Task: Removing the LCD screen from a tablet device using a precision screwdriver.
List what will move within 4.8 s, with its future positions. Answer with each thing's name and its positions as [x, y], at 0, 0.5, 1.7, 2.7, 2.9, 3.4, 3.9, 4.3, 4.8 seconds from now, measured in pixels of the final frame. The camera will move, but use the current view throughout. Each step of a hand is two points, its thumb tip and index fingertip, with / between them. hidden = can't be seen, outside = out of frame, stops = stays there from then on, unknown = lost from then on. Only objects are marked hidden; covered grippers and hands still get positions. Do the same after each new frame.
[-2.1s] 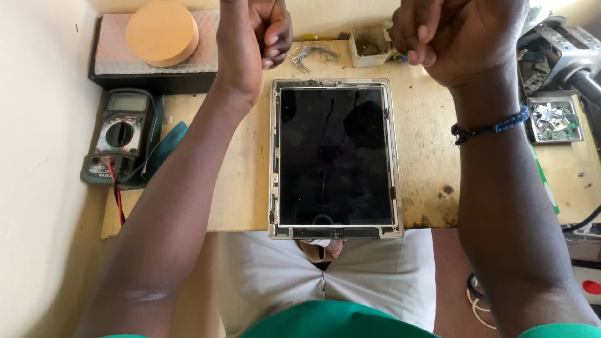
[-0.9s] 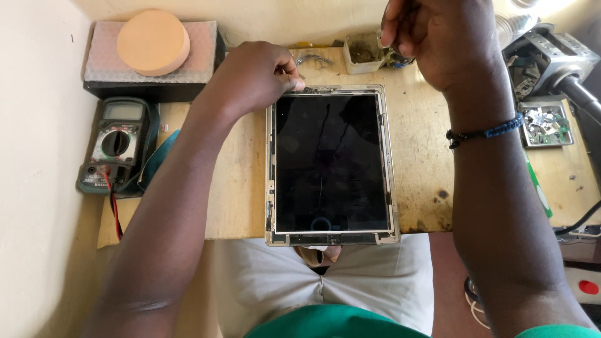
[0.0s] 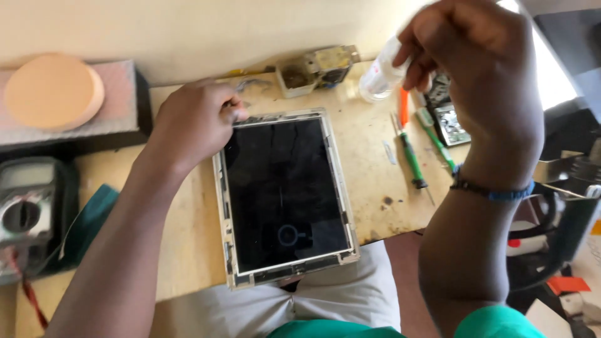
green precision screwdriver: [412, 160] [414, 168] [301, 108] [308, 67] [316, 66] [312, 76] [313, 72] [313, 72] [317, 75]
left hand: [233, 108]/[239, 117] [241, 112]/[236, 116] [221, 108]/[240, 121] [248, 117]/[255, 119] [242, 116]/[248, 120] [255, 113]/[268, 112] [257, 118]/[272, 110] [252, 120]/[274, 107] [254, 119]/[273, 105]
right hand: [423, 20]/[405, 50] [407, 135]/[406, 131] [273, 92]/[268, 82] [327, 46]/[322, 28] [329, 50]/[314, 51] [328, 59]/[310, 64] [332, 60]/[312, 62] [330, 60]/[313, 60] [330, 68]/[310, 79]

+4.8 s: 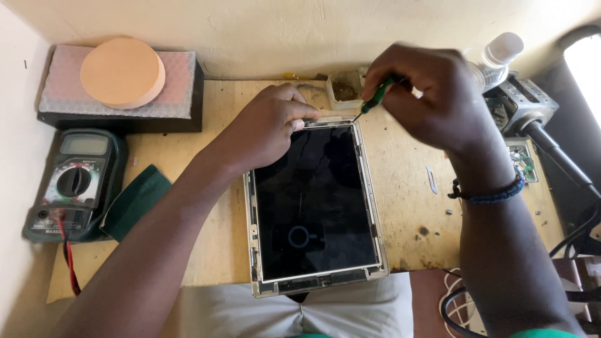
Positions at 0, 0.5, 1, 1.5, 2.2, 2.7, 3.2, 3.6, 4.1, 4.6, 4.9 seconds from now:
green precision screwdriver: [379, 93] [376, 87] [379, 89] [377, 90] [381, 88] [381, 81] [340, 84] [264, 105] [258, 106] [263, 104] [265, 102]
left hand: [298, 126]/[319, 115] [326, 151]/[331, 115] [340, 153]/[342, 118] [326, 131]/[331, 122] [307, 113]/[324, 112] [303, 104]/[317, 102] [272, 99]/[269, 114] [246, 98]/[250, 110] [239, 107]/[242, 107] [236, 98]/[231, 106] [243, 92]/[239, 104]
right hand: [391, 86]/[367, 94] [389, 89]/[356, 74] [355, 72]/[379, 77] [393, 100]/[367, 88] [366, 89]/[382, 76] [369, 82]/[377, 73] [332, 86]/[350, 73] [256, 108]/[255, 111] [252, 111]/[250, 113] [253, 108]/[253, 108] [255, 106]/[258, 107]

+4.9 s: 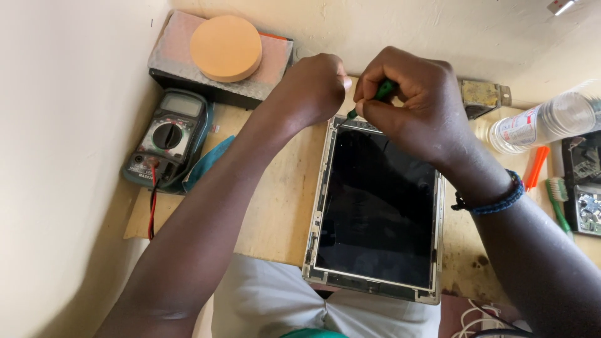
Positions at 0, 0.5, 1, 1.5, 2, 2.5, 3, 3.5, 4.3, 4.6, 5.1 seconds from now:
opened tablet with black LCD screen: [377, 207] [377, 207] [377, 207] [377, 207] [377, 207] [377, 207] [377, 207] [377, 207] [377, 207] [377, 207] [372, 188]
green precision screwdriver: [372, 97] [366, 103] [359, 106] [363, 105] [367, 101] [367, 102] [373, 95] [396, 73] [434, 108] [388, 146] [353, 191]
left hand: [333, 84]/[328, 94] [327, 95]/[329, 100] [340, 83]/[335, 93] [310, 89]/[336, 105] [323, 104]/[341, 126] [324, 110]/[336, 129] [326, 122]/[338, 130] [309, 95]/[310, 104] [353, 105]/[358, 111] [351, 130]/[358, 126] [348, 96]/[352, 105]
right hand: [358, 98]/[366, 100] [368, 105]/[357, 113] [335, 125]/[342, 78] [385, 108]/[352, 97] [360, 99]/[361, 97] [346, 110]/[366, 95] [373, 106]/[366, 93] [389, 79]/[389, 68] [418, 114]/[447, 74] [375, 158]/[384, 111] [346, 204]/[343, 168]

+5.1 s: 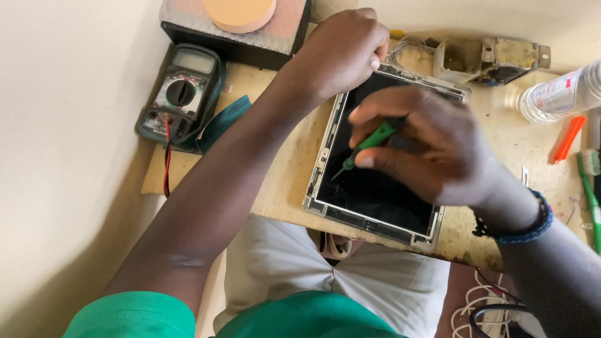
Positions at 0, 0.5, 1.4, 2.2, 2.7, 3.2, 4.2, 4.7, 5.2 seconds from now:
green precision screwdriver: [369, 144] [342, 163] hidden hidden hidden [335, 175] hidden hidden hidden
right hand: [361, 157]/[360, 118] [337, 178]/[326, 144] [303, 188]/[313, 167] [308, 176]/[318, 157] [324, 177]/[313, 167] [320, 190]/[315, 160] [368, 181]/[334, 192] [314, 206]/[329, 181] [335, 178]/[328, 185]

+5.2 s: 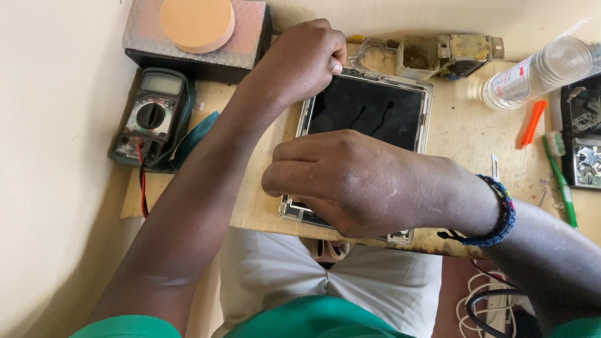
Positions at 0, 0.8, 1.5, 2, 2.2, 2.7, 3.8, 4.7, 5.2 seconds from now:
opened tablet with black LCD screen: [357, 154] [358, 154] [360, 153] [362, 151] [362, 151] [363, 153] [374, 171] [379, 139] [354, 143]
green precision screwdriver: hidden [295, 185] [388, 21] [389, 14] [393, 11] [430, 36] [456, 30] [482, 41] [483, 51]
left hand: [332, 62]/[336, 73] [332, 62]/[335, 73] [320, 52]/[334, 64] [307, 53]/[314, 60] [297, 56]/[307, 65] [333, 58]/[344, 60] [388, 143]/[409, 104] [356, 116]/[374, 69] [334, 127]/[365, 87]
right hand: [294, 187]/[287, 194] [298, 178]/[291, 188] [379, 29]/[382, 19] [384, 19]/[386, 9] [392, 17]/[394, 7] [414, 46]/[425, 31] [450, 33]/[455, 24] [481, 43]/[480, 38] [480, 49]/[479, 52]

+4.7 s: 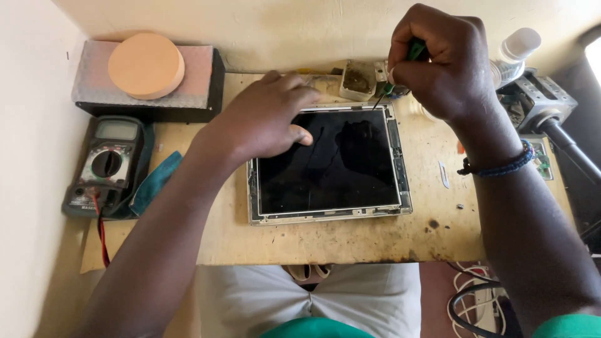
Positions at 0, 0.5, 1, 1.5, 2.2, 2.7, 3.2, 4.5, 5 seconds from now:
opened tablet with black LCD screen: [328, 163] [306, 169] [306, 168] [307, 167] [307, 167] [306, 168] [305, 168] [307, 169] [311, 174]
green precision screwdriver: [401, 69] [405, 78] [397, 82] [396, 84] [396, 86] [388, 87] [392, 86] stops
left hand: [309, 142]/[320, 97] [290, 154]/[315, 114] [306, 121]/[312, 116] [306, 111]/[316, 114] [307, 115]/[315, 114] [305, 112]/[314, 113] [308, 114]/[314, 113] [309, 115]/[314, 113] [311, 116]/[318, 118]
right hand: [401, 71]/[399, 68] [402, 76]/[401, 79] [395, 84]/[396, 85] [394, 84]/[394, 86] [399, 83]/[390, 90] [380, 65]/[379, 75] [394, 82]/[381, 72] [394, 88]/[386, 79] [389, 83]/[396, 80]

